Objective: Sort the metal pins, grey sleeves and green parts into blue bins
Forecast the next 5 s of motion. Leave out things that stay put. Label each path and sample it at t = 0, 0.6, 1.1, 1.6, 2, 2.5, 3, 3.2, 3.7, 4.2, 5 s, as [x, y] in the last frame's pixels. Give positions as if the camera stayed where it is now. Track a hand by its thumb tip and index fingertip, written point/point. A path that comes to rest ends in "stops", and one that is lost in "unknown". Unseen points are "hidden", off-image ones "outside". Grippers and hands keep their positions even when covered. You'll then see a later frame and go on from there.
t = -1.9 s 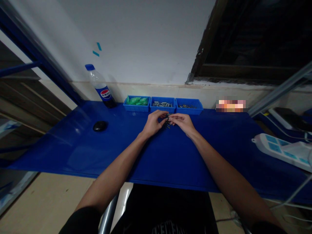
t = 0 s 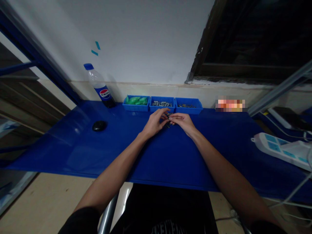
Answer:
left hand: [167, 120]/[170, 111] [162, 121]/[167, 120] [158, 119]/[162, 118] [163, 117]/[166, 112] [166, 119]/[169, 114] [164, 123]/[167, 121] [160, 120]/[163, 121] [161, 118]/[164, 116] [167, 117]/[167, 113] [164, 123]/[168, 122] [162, 121]/[166, 121]
right hand: [169, 119]/[169, 117] [180, 111]/[180, 106] [179, 112]/[178, 108] [174, 114]/[173, 112] [170, 117]/[170, 116] [180, 109]/[181, 105] [179, 111]/[179, 107] [178, 111]/[177, 108] [170, 116]/[170, 116] [180, 110]/[181, 105] [179, 110]/[178, 109]

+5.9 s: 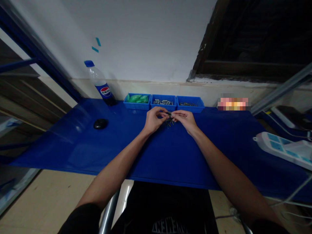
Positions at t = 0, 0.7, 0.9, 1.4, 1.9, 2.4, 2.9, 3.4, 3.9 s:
small metal pin: hidden hidden hidden hidden hidden hidden [169, 113] [175, 113] hidden
left hand: [170, 117]/[167, 113] [163, 120]/[166, 120] [164, 119]/[167, 117] [168, 116]/[168, 112] [164, 121]/[168, 119] [160, 117]/[164, 116] [166, 116]/[168, 109] [167, 118]/[168, 114] [163, 121]/[168, 120]
right hand: [171, 115]/[171, 114] [180, 110]/[181, 103] [179, 111]/[179, 106] [171, 115]/[171, 112] [182, 108]/[182, 103] [180, 109]/[180, 105] [174, 113]/[173, 112] [175, 112]/[176, 111] [181, 111]/[181, 105]

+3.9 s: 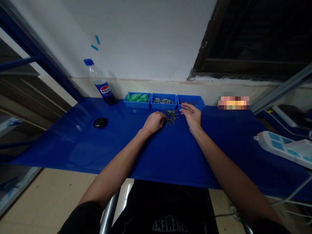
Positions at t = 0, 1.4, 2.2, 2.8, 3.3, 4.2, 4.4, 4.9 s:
small metal pin: hidden hidden [169, 112] [177, 110] hidden hidden hidden hidden
left hand: [163, 120]/[168, 119] [168, 118]/[168, 112] [167, 116]/[167, 108] [168, 118]/[170, 113] [164, 120]/[169, 118] [167, 115]/[166, 110] stops
right hand: [181, 110]/[182, 104] [174, 113]/[174, 111] [177, 111]/[175, 108] [177, 109]/[178, 108] [183, 109]/[182, 105] [166, 121]/[171, 121] [166, 122]/[169, 121] [170, 115]/[170, 114]

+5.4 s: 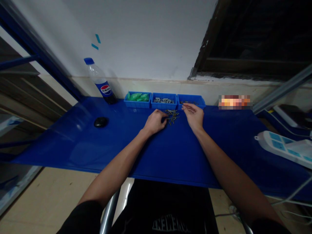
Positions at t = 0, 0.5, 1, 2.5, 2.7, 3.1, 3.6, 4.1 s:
left hand: [165, 120]/[169, 117] [165, 119]/[166, 120] [168, 113]/[167, 109] [165, 118]/[168, 117] unknown
right hand: [183, 107]/[183, 105] [184, 109]/[184, 104] [180, 108]/[179, 106] [186, 105]/[183, 103] [185, 105]/[183, 104] [184, 106]/[181, 104] [173, 113]/[173, 111] [177, 110]/[178, 107]

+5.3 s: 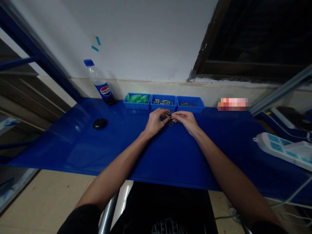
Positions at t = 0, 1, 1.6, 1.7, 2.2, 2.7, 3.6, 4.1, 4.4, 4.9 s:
left hand: [169, 118]/[170, 112] [167, 118]/[169, 118] [168, 115]/[169, 114] [169, 116]/[169, 115] [170, 117]/[170, 116] [165, 121]/[168, 120] [169, 118]/[169, 113] [169, 120]/[171, 115] [167, 120]/[168, 119] [164, 118]/[164, 119]
right hand: [173, 115]/[172, 114] [180, 109]/[179, 105] [175, 112]/[174, 110] [173, 114]/[172, 112] [173, 115]/[173, 114] [180, 110]/[180, 102] [172, 115]/[171, 115] [180, 108]/[179, 104] stops

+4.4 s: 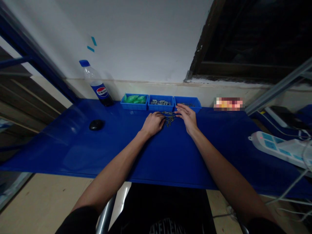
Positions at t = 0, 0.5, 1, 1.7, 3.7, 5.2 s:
left hand: [164, 120]/[166, 119] [161, 118]/[161, 120] [163, 115]/[163, 115] [168, 122]/[171, 115] [161, 114]/[166, 115] [172, 116]/[170, 116]
right hand: [177, 109]/[177, 104] [177, 109]/[176, 107] [174, 111]/[173, 110] [178, 109]/[178, 105] [173, 116]/[170, 114] [175, 115]/[174, 113]

